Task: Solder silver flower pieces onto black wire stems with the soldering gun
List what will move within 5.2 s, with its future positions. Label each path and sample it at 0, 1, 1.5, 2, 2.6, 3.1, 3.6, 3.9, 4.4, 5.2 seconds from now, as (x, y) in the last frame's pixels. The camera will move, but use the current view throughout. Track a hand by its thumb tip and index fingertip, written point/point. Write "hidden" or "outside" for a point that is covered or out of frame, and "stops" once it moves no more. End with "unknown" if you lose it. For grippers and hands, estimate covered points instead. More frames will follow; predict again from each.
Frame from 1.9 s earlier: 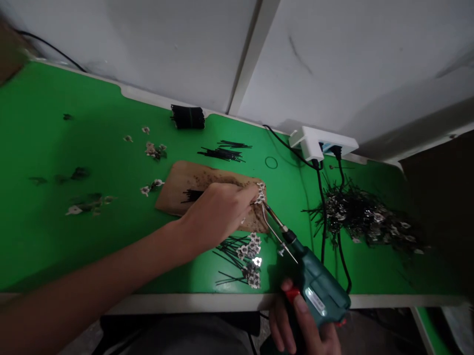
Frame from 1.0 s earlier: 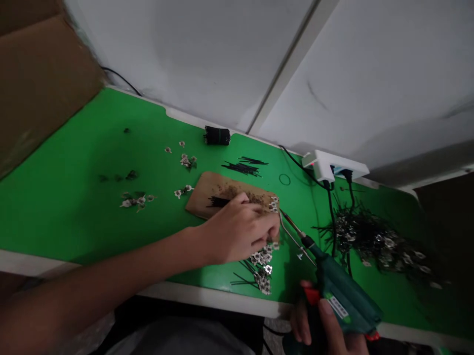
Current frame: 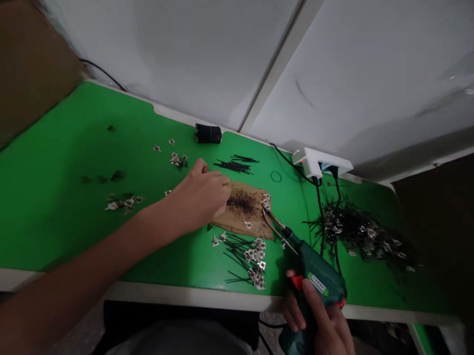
green soldering gun: (318, 275) (318, 277) (317, 277) (317, 277) (317, 276) (317, 275) (323, 281) (330, 275) (325, 279) (322, 275)
left hand: (221, 194)/(216, 201) (240, 207)/(240, 213) (251, 204)/(261, 203) (250, 201)/(256, 201) (251, 201)/(261, 196) stops
right hand: (303, 278)/(295, 281) (300, 277)/(295, 288) (301, 280)/(288, 280) (298, 281)/(288, 279) (301, 280)/(287, 278) (298, 276)/(286, 282) (303, 289)/(299, 292) (308, 273)/(298, 274) (302, 284)/(298, 287) (302, 280)/(297, 282)

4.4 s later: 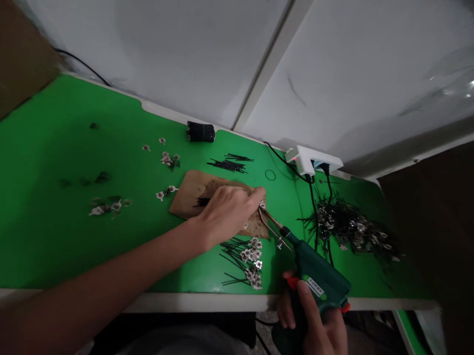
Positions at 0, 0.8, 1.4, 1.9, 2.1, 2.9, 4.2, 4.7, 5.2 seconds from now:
left hand: (247, 202)/(257, 195) (247, 202)/(257, 197) (246, 202)/(257, 196) (246, 202)/(257, 196) (246, 201)/(257, 197) (246, 202)/(256, 198) (221, 192)/(214, 194) (217, 194)/(213, 201) (239, 199)/(237, 206)
right hand: (298, 281)/(293, 284) (298, 277)/(292, 279) (297, 278)/(295, 282) (301, 273)/(291, 275) (298, 277)/(293, 278) (300, 285)/(295, 283) (297, 272)/(288, 271) (294, 279)/(287, 278) (292, 275)/(286, 274)

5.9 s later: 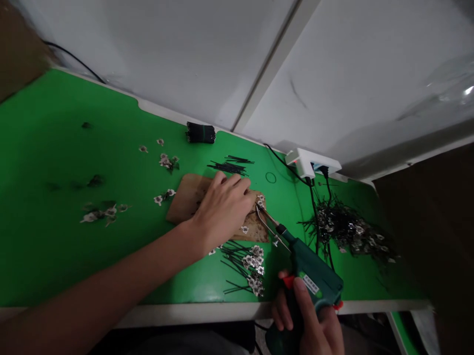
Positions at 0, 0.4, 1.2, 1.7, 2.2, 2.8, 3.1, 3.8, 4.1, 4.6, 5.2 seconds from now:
green soldering gun: (313, 273) (316, 270) (315, 268) (316, 270) (329, 280) (314, 261) (313, 261) (313, 264) stops
left hand: (248, 200)/(244, 204) (252, 202)/(245, 207) (250, 202)/(245, 208) (250, 202)/(244, 208) (250, 202)/(244, 209) (232, 185)/(226, 191) (225, 184)/(218, 195) (209, 194)/(204, 201) (207, 200)/(201, 207) (206, 201)/(206, 207) (234, 195)/(235, 201)
right hand: (295, 278)/(289, 288) (297, 280)/(288, 281) (297, 276)/(288, 281) (296, 274)/(286, 275) (302, 276)/(300, 277) (292, 262)/(286, 264) (295, 265)/(289, 267) (293, 265)/(289, 276) (293, 265)/(290, 275) (291, 264)/(289, 272) (292, 266)/(285, 268)

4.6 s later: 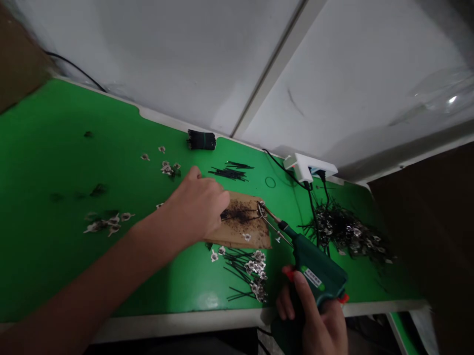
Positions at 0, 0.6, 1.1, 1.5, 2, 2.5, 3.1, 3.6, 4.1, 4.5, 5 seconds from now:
green soldering gun: (316, 269) (316, 270) (316, 271) (316, 270) (314, 271) (347, 281) (352, 286) (352, 288) (355, 292) (356, 290) (358, 297)
left hand: (209, 208)/(209, 214) (235, 201)/(236, 207) (251, 201)/(248, 208) (252, 201)/(246, 209) (253, 200)/(249, 209) (252, 200)/(247, 208) (256, 215)/(250, 211) (251, 212)/(250, 214) (251, 234)/(245, 241) (234, 237)/(229, 238) (254, 233)/(249, 235)
right hand: (293, 269)/(291, 277) (294, 272)/(287, 273) (297, 275)/(287, 275) (303, 278)/(289, 279) (301, 278)/(288, 277) (330, 281)/(324, 281) (331, 283)/(321, 281) (331, 285)/(323, 284) (333, 286)/(330, 286) (332, 287)/(327, 286) (332, 289)/(330, 288)

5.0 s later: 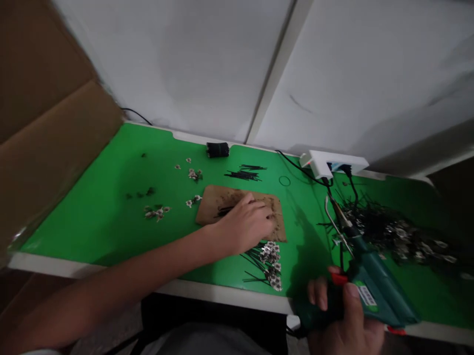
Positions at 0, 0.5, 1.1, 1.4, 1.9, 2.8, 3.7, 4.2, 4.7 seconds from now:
green soldering gun: (375, 287) (383, 287) (378, 288) (374, 288) (375, 288) (277, 251) (296, 294) (315, 336) (270, 289)
scorched cardboard mat: (242, 212) (242, 212) (242, 212) (248, 222) (239, 222) (229, 218) stops
left hand: (266, 226)/(263, 228) (262, 200)/(259, 200) (238, 245)/(239, 239) (240, 244)/(238, 244) (228, 245)/(228, 243) (224, 250)/(224, 252) (215, 251)/(216, 254) (206, 253)/(211, 249) (210, 256)/(207, 253)
right hand: (344, 278)/(346, 279) (350, 280)/(351, 277) (346, 280)/(345, 279) (344, 280)/(341, 280) (344, 279)/(341, 278) (250, 252)/(250, 250) unknown

